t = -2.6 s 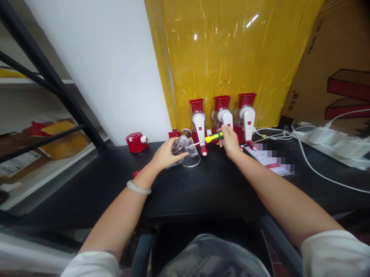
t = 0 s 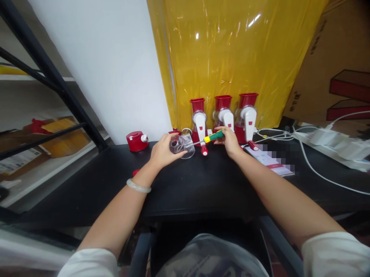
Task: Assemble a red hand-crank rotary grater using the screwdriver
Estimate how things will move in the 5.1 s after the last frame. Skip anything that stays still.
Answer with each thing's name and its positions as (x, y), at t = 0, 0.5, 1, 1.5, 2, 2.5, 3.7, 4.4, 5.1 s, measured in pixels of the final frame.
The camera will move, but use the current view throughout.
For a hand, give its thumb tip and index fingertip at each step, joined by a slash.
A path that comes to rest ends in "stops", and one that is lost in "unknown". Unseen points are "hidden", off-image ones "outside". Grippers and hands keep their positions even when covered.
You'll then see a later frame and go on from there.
clear plastic grater housing: (182, 144) (181, 142) (180, 142) (180, 142) (181, 144) (183, 147) (186, 152) stops
left hand: (185, 152)/(178, 136) (184, 150)/(177, 134) (184, 150)/(177, 133) (183, 149)/(176, 133) (183, 150)/(177, 134) (186, 152)/(179, 138) (189, 154)/(181, 151) (189, 154)/(177, 157) (187, 154)/(176, 156)
right hand: (221, 128)/(217, 130) (218, 126)/(217, 132) (220, 130)/(217, 131) (220, 125)/(215, 133) (218, 128)/(216, 129) (222, 130)/(217, 130) (225, 130)/(221, 133) (225, 128)/(221, 135) (222, 129)/(219, 135)

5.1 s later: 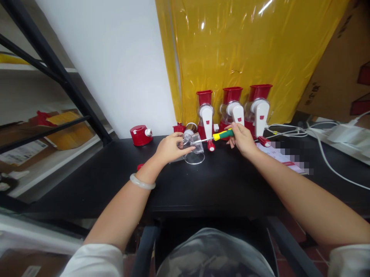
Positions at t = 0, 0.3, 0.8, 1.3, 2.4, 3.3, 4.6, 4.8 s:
left hand: (193, 149)/(180, 151) (193, 149)/(180, 151) (193, 149)/(185, 147) stops

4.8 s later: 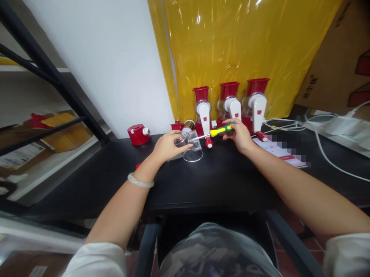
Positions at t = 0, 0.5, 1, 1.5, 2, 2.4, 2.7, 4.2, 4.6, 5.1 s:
left hand: (191, 146)/(184, 144) (191, 147)/(182, 145) (192, 155)/(179, 148) (192, 154)/(180, 148) (192, 154)/(182, 147) (192, 154)/(182, 147) (192, 154)/(182, 147) (175, 127)/(177, 130) (177, 126)/(177, 130) (170, 121)/(175, 129)
right hand: (229, 123)/(226, 122) (230, 117)/(226, 124) (227, 121)/(228, 122) (229, 123)/(227, 122) (229, 119)/(227, 124) (227, 121)/(228, 123) (227, 120)/(227, 124) (229, 119)/(228, 123) (229, 119)/(227, 127) (229, 118)/(229, 129)

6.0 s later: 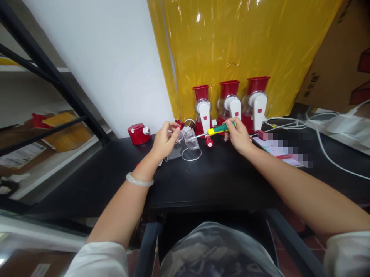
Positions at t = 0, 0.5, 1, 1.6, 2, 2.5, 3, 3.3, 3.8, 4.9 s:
left hand: (179, 128)/(178, 127) (181, 130)/(179, 128) (181, 130)/(180, 129) (159, 115)/(169, 132) (144, 116)/(157, 134) (141, 118)/(155, 135) (141, 118)/(154, 134) (141, 117)/(154, 135) stops

